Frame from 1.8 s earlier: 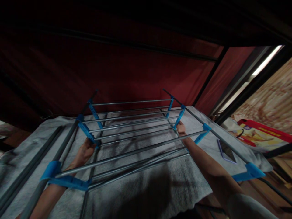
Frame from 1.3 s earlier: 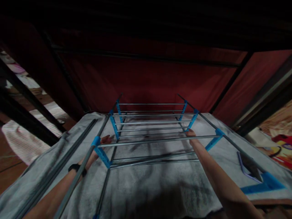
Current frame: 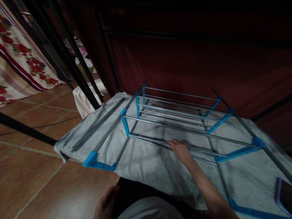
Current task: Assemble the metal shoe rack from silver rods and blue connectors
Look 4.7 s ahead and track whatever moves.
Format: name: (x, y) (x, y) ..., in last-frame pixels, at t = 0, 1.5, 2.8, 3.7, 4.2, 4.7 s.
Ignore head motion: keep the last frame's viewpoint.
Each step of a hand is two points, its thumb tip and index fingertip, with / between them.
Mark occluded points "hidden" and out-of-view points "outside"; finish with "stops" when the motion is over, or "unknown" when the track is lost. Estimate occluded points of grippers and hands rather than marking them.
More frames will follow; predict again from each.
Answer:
left hand: (118, 191)/(119, 189) (132, 131)/(130, 130) (131, 131)/(131, 131) (131, 133)/(131, 132) (134, 147)/(135, 140) (152, 145)/(155, 141)
right hand: (170, 146)/(167, 144) (171, 144)/(166, 142) (159, 142)/(154, 138) (157, 141)/(152, 138) (175, 157)/(168, 149) (181, 153)/(175, 148)

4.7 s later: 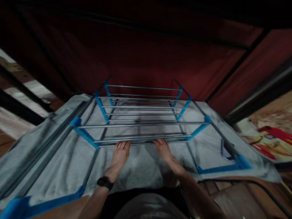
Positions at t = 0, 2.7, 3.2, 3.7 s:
left hand: (128, 148)/(132, 142) (136, 145)/(139, 142) (136, 145)/(140, 142) (137, 147)/(141, 144)
right hand: (159, 146)/(152, 143) (187, 145)/(185, 140) (186, 146)/(186, 141) (169, 140)/(166, 138)

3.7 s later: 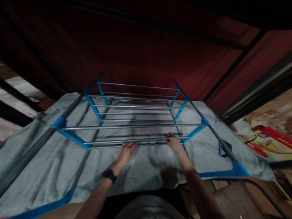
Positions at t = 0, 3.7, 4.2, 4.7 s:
shoe rack frame with blue connectors: (138, 119) (143, 116) stops
right hand: (167, 140)/(164, 138) (181, 143)/(180, 142) unknown

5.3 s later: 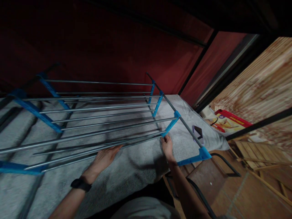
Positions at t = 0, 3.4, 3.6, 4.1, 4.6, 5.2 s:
silver metal rod: (119, 148) (122, 151) (121, 150) (124, 149) (125, 149) (127, 149)
left hand: (115, 152)/(123, 147) (44, 180)/(47, 177) (43, 181)/(47, 177) (46, 184)/(49, 176) (47, 182)/(50, 176) (52, 182)/(55, 175)

